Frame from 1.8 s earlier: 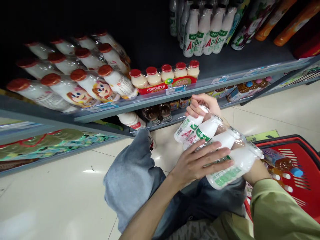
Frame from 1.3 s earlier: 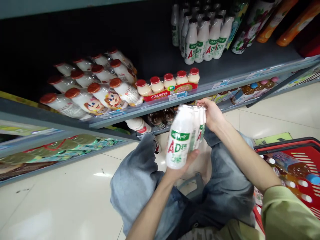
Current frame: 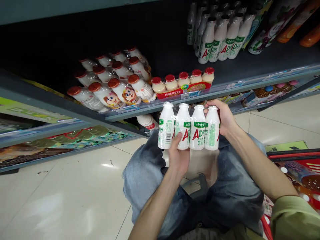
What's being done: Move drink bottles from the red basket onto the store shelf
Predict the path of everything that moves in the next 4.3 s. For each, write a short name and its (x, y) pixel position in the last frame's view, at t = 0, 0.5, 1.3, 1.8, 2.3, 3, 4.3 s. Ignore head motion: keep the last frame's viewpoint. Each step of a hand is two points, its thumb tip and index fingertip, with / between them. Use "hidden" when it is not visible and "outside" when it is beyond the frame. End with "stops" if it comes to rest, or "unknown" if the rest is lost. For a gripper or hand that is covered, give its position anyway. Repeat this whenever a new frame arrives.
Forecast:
four-pack of white AD milk bottles: (189, 127) (190, 128) (189, 127) (189, 128) (190, 128) (203, 143) (177, 137)
left hand: (181, 131)/(176, 122) (183, 134)/(175, 121) (182, 133)/(174, 121) (182, 134)/(173, 121) (182, 134)/(174, 122) (179, 134)/(185, 133) (168, 142)/(170, 133)
right hand: (207, 103)/(208, 106) (210, 101)/(212, 107) (210, 102)/(211, 106) (210, 101)/(212, 106) (208, 101)/(211, 107) (201, 119)/(193, 101) (183, 140)/(192, 128)

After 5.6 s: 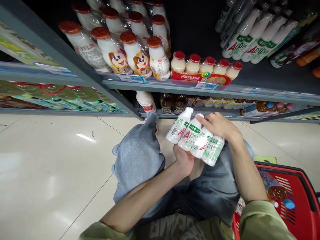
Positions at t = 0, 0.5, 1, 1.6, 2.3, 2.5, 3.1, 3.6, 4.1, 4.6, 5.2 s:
four-pack of white AD milk bottles: (195, 137) (195, 137) (195, 137) (195, 137) (195, 137) (195, 137) (195, 137) (195, 137) (195, 137) (193, 135) (181, 126)
left hand: (184, 137)/(189, 130) (183, 137)/(188, 130) (183, 137)/(188, 129) (183, 137)/(189, 129) (183, 137)/(188, 128) (183, 137)/(188, 128) (183, 137)/(188, 128) (183, 137)/(187, 128) (183, 137)/(187, 128) (181, 136)/(186, 127) (163, 131)/(174, 125)
right hand: (196, 117)/(208, 130) (195, 117)/(208, 130) (195, 117)/(208, 130) (195, 117)/(207, 130) (195, 117)/(206, 130) (195, 117)/(206, 130) (195, 117)/(207, 130) (195, 117)/(207, 130) (195, 117)/(207, 130) (195, 116)/(205, 129) (197, 99)/(201, 118)

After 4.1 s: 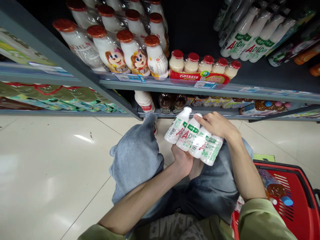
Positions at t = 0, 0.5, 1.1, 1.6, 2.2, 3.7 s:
four-pack of white AD milk bottles: (194, 137) (192, 135) (180, 126) (227, 140) (246, 139) (196, 131)
left hand: (182, 136)/(187, 127) (180, 136)/(185, 127) (162, 131)/(173, 125) (217, 160)/(227, 147) (242, 167)/(264, 165) (202, 148)/(197, 136)
right hand: (194, 117)/(206, 129) (194, 116)/(204, 128) (196, 98)/(200, 118) (250, 86)/(232, 114) (282, 91)/(258, 121) (228, 88)/(214, 111)

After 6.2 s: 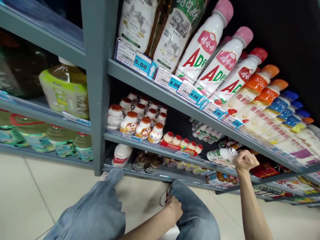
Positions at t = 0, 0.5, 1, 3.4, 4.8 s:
four-pack of white AD milk bottles: (222, 155) (211, 149) (214, 149) (220, 151) (210, 137)
left hand: (172, 222)/(179, 219) (172, 217)/(178, 216) (172, 218)/(178, 218) (173, 216)/(177, 213) (175, 227)/(177, 222)
right hand: (243, 151)/(240, 158) (223, 141)/(222, 146) (219, 149)/(220, 142) (230, 144)/(234, 148) (205, 136)/(210, 129)

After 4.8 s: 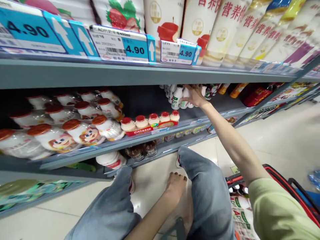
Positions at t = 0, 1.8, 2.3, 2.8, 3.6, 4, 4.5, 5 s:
four-pack of white AD milk bottles: (242, 217) hidden hidden (262, 185) (138, 157) (137, 149) (150, 149) (154, 145)
left hand: (183, 188)/(185, 182) (185, 196)/(186, 188) (182, 190)/(188, 186) (195, 184)/(197, 168) (114, 160)/(127, 143) (123, 163)/(124, 141) (146, 161)/(139, 144) (154, 157)/(148, 139)

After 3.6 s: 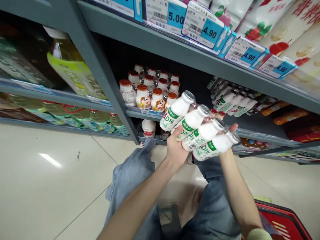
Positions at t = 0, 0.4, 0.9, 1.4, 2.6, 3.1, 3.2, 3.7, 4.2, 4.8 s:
four-pack of white AD milk bottles: (198, 129) (196, 123) (199, 128) (206, 127) (199, 126) (188, 126) (185, 125) (181, 128) (187, 131) (191, 131)
left hand: (183, 123)/(188, 116) (187, 128)/(186, 114) (195, 135)/(190, 122) (204, 135)/(200, 121) (197, 136)/(191, 119) (194, 140)/(184, 117) (191, 141)/(182, 117) (187, 140)/(179, 118) (187, 141)/(178, 120) (192, 141)/(184, 121)
right hand: (236, 123)/(204, 123) (215, 125)/(207, 117) (214, 123)/(209, 120) (222, 121)/(214, 114) (221, 122)/(214, 115) (216, 116)/(208, 118) (216, 114)/(206, 116) (207, 113)/(199, 118) (207, 115)/(203, 123) (211, 118)/(206, 123)

